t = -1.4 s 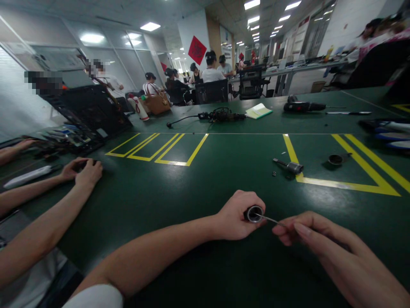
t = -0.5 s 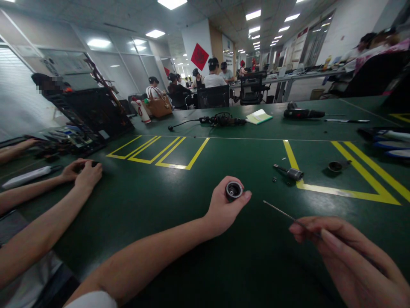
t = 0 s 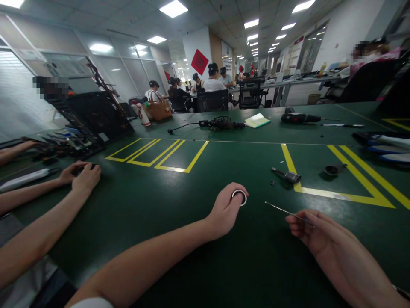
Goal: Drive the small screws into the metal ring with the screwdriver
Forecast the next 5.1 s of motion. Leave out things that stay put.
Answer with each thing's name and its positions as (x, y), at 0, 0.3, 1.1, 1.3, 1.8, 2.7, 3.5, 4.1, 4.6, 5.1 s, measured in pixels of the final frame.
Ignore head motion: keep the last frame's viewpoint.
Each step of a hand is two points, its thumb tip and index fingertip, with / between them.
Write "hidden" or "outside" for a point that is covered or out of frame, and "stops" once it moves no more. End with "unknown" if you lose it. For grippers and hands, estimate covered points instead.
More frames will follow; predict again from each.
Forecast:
purple-handled screwdriver: (296, 216) (304, 211) (370, 200) (367, 205) (346, 196) (326, 212) (315, 231) (318, 245) (309, 259) (298, 252)
metal cylindrical socket with shaft: (239, 198) (267, 233) (282, 212) (286, 206) (295, 194) stops
metal cylindrical socket with long shaft: (288, 176) (288, 176) (288, 176) (288, 176) hidden hidden (261, 233) (251, 201) (250, 204) (253, 211)
left hand: (240, 194)/(248, 199) (266, 235)/(274, 236) (342, 223)/(342, 214) (342, 214)/(341, 208) (324, 199)/(323, 174) (280, 234)/(273, 230) (267, 249)/(270, 231) (255, 211)/(257, 196) (252, 213)/(257, 194) (256, 217)/(261, 202)
right hand: (304, 210)/(297, 214) (308, 205)/(303, 208) (346, 184)/(344, 183) (340, 186)/(338, 185) (332, 197)/(328, 190) (310, 209)/(301, 203) (303, 212)/(305, 234) (291, 228)/(298, 256) (290, 253)/(287, 261) (286, 255)/(271, 246)

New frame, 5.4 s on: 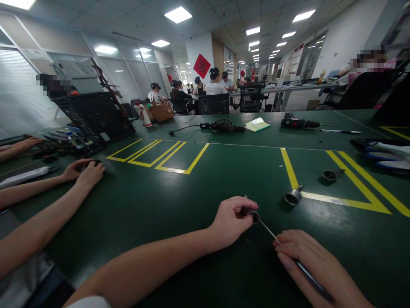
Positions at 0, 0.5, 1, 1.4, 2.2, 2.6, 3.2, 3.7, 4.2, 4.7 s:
purple-handled screwdriver: (293, 258) (290, 261) (302, 254) (294, 265) (294, 258) (290, 257) (288, 259) (286, 258) (285, 266) (294, 273)
metal cylindrical socket with long shaft: (252, 215) (252, 214) (247, 208) (246, 204) (252, 210) (254, 214) (252, 215) (251, 215) (248, 210) (248, 208)
left hand: (256, 219)/(260, 209) (255, 219)/(260, 209) (250, 212)/(253, 202) (249, 210)/(250, 196) (254, 219)/(256, 201) (257, 221)/(259, 206) (256, 220)/(257, 209) (255, 218)/(257, 209) (252, 212)/(252, 204) (251, 212)/(252, 201)
right hand: (282, 262)/(270, 254) (282, 265)/(267, 255) (285, 247)/(281, 268) (278, 262)/(275, 273) (283, 263)/(272, 251) (280, 262)/(268, 252) (276, 265)/(265, 253) (276, 265)/(264, 251) (275, 271)/(266, 266) (281, 276)/(277, 281)

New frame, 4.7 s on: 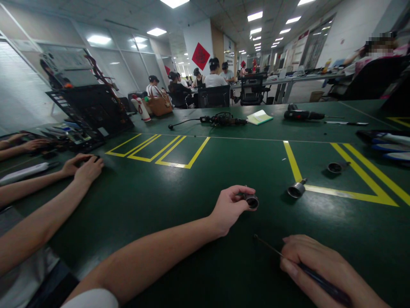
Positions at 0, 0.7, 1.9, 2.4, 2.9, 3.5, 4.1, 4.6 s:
purple-handled screwdriver: (301, 267) (301, 256) (299, 261) (297, 259) (298, 262) (305, 254) (304, 250) (305, 249)
metal cylindrical socket with long shaft: (251, 202) (257, 207) (236, 182) (222, 170) (252, 216) (253, 224) stops
left hand: (255, 205)/(256, 194) (259, 211)/(259, 199) (236, 192)/(240, 176) (225, 176)/(224, 167) (271, 230)/(258, 219) (266, 226)/(258, 227) (260, 221)/(257, 224) (262, 221)/(256, 223)
right hand: (287, 270)/(283, 275) (290, 259)/(278, 247) (292, 260)/(277, 250) (287, 262)/(275, 257) (296, 274)/(284, 268) (290, 252)/(279, 255) (288, 247)/(278, 248) (287, 243)/(275, 247)

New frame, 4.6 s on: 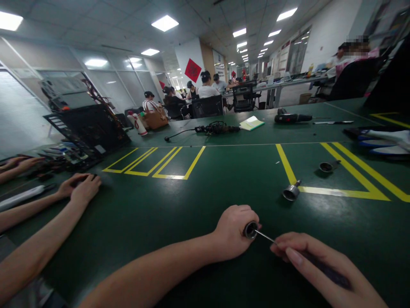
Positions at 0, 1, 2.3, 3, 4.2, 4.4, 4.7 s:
purple-handled screwdriver: (300, 254) (303, 247) (302, 250) (303, 255) (254, 222) (248, 206) (265, 198)
metal cylindrical socket with long shaft: (250, 230) (254, 237) (253, 236) (250, 225) (227, 190) (224, 188) (227, 190)
left hand: (259, 228)/(254, 231) (259, 237)/(258, 239) (264, 244)/(259, 239) (248, 228)/(253, 222) (228, 192)/(227, 188) (227, 192)/(226, 187) (234, 195)/(232, 191)
right hand: (282, 249)/(273, 254) (286, 237)/(280, 253) (288, 239)/(284, 258) (283, 249)/(273, 254) (251, 228)/(241, 213) (241, 210)/(234, 199) (254, 195)/(246, 198)

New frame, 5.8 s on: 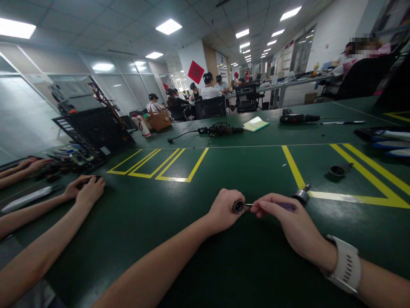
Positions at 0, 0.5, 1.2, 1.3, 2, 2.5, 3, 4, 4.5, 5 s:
purple-handled screwdriver: (272, 205) (271, 206) (266, 203) (266, 203) (272, 200) (275, 204) (262, 217) (270, 207) (273, 202) (273, 201)
metal cylindrical socket with long shaft: (238, 207) (238, 207) (240, 208) (239, 206) (235, 201) (235, 200) (234, 198) (236, 201) (232, 189) (227, 178)
left hand: (246, 210)/(242, 209) (246, 209)/(242, 209) (244, 209)/(242, 209) (245, 208)/(242, 208) (240, 200)/(237, 202) (246, 204)/(238, 199) (243, 200)/(237, 199) (240, 203)/(237, 198) (237, 203)/(242, 197) (237, 198)/(248, 195)
right hand: (258, 200)/(253, 209) (256, 204)/(254, 212) (260, 195)/(257, 202) (261, 195)/(258, 201) (265, 192)/(263, 197) (266, 197)/(261, 203) (251, 215)/(241, 211) (258, 202)/(253, 206) (260, 195)/(256, 197) (262, 195)/(258, 198)

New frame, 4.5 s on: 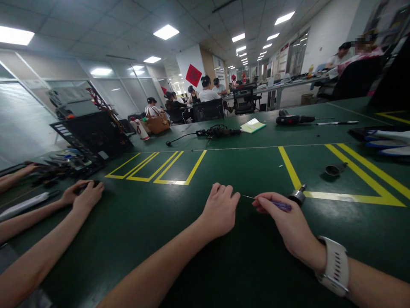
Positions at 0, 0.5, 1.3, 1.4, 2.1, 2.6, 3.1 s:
purple-handled screwdriver: (269, 203) (269, 202) (254, 204) (261, 207) (263, 207) (263, 207) (271, 206)
metal cylindrical socket with long shaft: (229, 191) (224, 180) (233, 196) (232, 197) (231, 198) (229, 198) (224, 186)
left hand: (235, 205)/(239, 199) (235, 200)/(245, 197) (236, 204)/(242, 190) (235, 204)/(241, 191) (233, 204)/(242, 194) (232, 201)/(240, 192) (239, 201)/(244, 200)
right hand: (257, 197)/(253, 198) (258, 197)/(254, 199) (250, 202)/(242, 199) (250, 203)/(242, 202) (253, 202)/(244, 205) (252, 204)/(244, 205) (265, 196)/(258, 207)

